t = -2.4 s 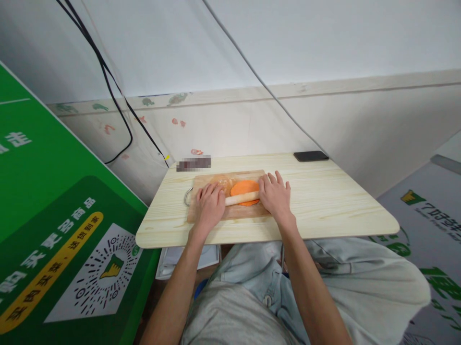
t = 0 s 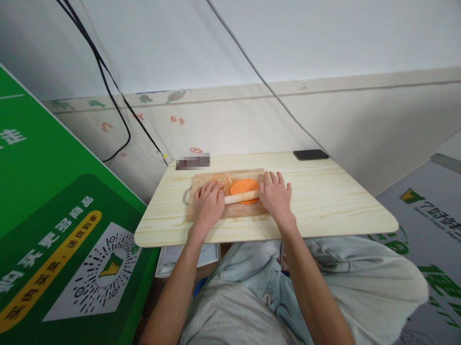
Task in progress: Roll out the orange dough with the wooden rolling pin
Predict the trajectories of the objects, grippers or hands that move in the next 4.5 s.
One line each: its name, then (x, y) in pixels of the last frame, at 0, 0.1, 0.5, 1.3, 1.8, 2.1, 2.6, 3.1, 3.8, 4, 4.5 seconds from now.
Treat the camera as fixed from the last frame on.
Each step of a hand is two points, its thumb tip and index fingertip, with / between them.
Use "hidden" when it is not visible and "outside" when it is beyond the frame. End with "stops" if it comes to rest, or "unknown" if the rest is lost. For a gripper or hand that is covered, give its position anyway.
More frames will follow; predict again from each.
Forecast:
wooden rolling pin: (241, 197) (240, 197) (241, 197) (240, 197) (240, 197) (239, 195) (241, 197) (240, 196) (238, 192) stops
left hand: (218, 190)/(225, 187) (218, 190)/(225, 187) (218, 190)/(225, 187) (219, 189)/(225, 188) (219, 189)/(225, 187) (219, 189)/(225, 187) (219, 189)/(225, 188) (220, 188)/(225, 188) (222, 187)/(221, 181) (221, 189)/(224, 182) (240, 206)/(249, 204)
right hand: (264, 182)/(264, 173) (263, 179)/(263, 169) (265, 184)/(266, 171) (262, 181)/(263, 169) (261, 180)/(261, 172) (255, 173)/(255, 166) (263, 185)/(263, 175) (254, 176)/(256, 169) (248, 181)/(245, 179) (247, 175)/(244, 177) (249, 176)/(247, 174)

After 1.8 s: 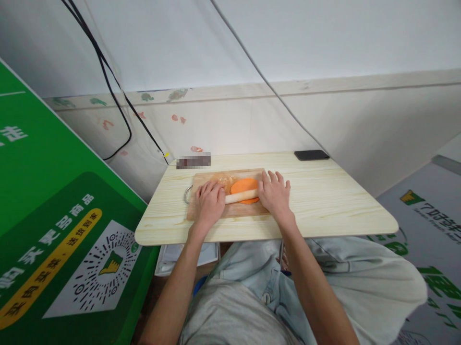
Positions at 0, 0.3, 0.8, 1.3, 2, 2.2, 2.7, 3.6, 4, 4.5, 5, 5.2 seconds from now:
wooden rolling pin: (241, 196) (239, 195) (242, 197) (240, 196) (238, 191) (238, 189) stops
left hand: (220, 188)/(226, 187) (220, 188)/(226, 187) (220, 188)/(226, 187) (220, 188)/(226, 188) (223, 186)/(222, 180) (222, 189)/(225, 181) (240, 206)/(250, 203) stops
right hand: (262, 180)/(262, 172) (255, 173)/(256, 166) (264, 184)/(264, 175) (255, 176)/(257, 169) (249, 181)/(245, 178) (248, 175)/(245, 177) (250, 176)/(248, 174) (252, 184)/(247, 175) stops

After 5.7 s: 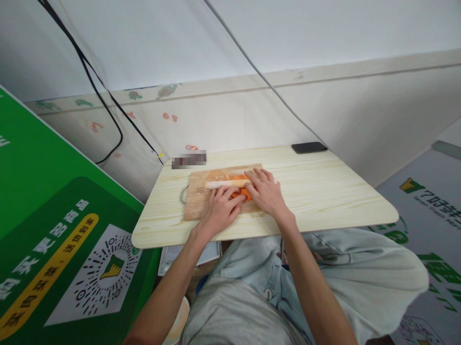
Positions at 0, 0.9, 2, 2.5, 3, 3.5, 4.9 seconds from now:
left hand: (238, 203)/(246, 199) (238, 199)/(244, 199) (238, 197)/(235, 186) (236, 196)/(235, 187) (237, 196)/(235, 187) (241, 197)/(238, 186) (249, 196)/(239, 187)
right hand: (248, 183)/(244, 172) (254, 181)/(248, 177) (256, 183)/(252, 178) stops

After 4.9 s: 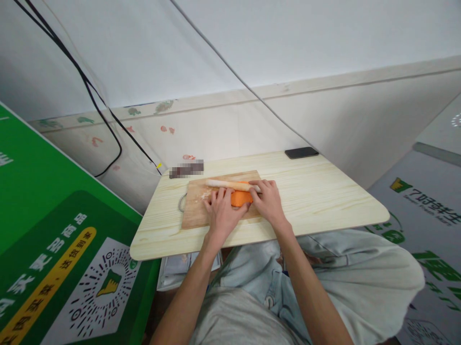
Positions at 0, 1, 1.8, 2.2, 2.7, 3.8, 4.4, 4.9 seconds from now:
wooden rolling pin: (233, 185) (235, 177) (238, 175) (236, 176) (236, 183) (232, 186) stops
left hand: (245, 202)/(235, 194) (248, 204)/(240, 186) (239, 206)/(245, 185) (241, 205)/(245, 188) (240, 205)/(241, 197) (243, 203)/(240, 204) (241, 205)/(241, 196) (242, 204)/(243, 195)
right hand: (252, 188)/(247, 184) (257, 183)/(252, 179) (259, 182)/(254, 177) (257, 183)/(252, 178) (254, 186)/(247, 179) (247, 204)/(242, 181) (250, 201)/(242, 181) (254, 193)/(243, 180)

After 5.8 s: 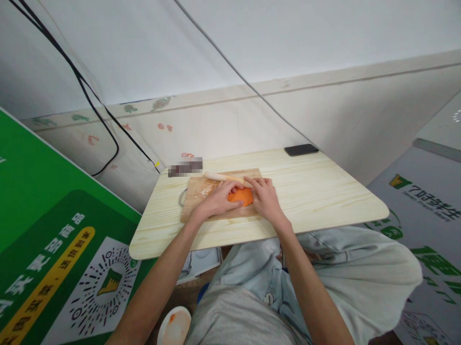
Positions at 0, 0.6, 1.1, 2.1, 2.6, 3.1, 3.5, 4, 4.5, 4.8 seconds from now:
wooden rolling pin: (232, 180) (232, 180) (237, 173) stops
left hand: (239, 201)/(243, 190) (245, 202)/(243, 190) (249, 204)/(244, 184) (248, 206)/(242, 182) (250, 207)/(242, 181) (243, 206)/(241, 184) (250, 208)/(244, 183) (244, 208)/(244, 185) (244, 205)/(243, 185) (244, 203)/(244, 194)
right hand: (253, 191)/(243, 177) (253, 189)/(242, 178) (259, 188)/(250, 174) stops

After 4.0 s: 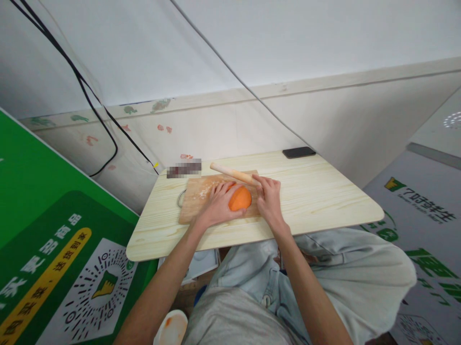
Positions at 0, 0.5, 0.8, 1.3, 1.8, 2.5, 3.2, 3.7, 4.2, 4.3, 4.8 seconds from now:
left hand: (243, 209)/(243, 187) (242, 207)/(241, 187) (242, 204)/(243, 196) (241, 202)/(243, 197) (241, 202)/(243, 197) (241, 204)/(244, 196) (242, 202)/(242, 201) (240, 200)/(243, 200) (242, 201)/(245, 197) (242, 200)/(245, 197) (242, 202)/(242, 200)

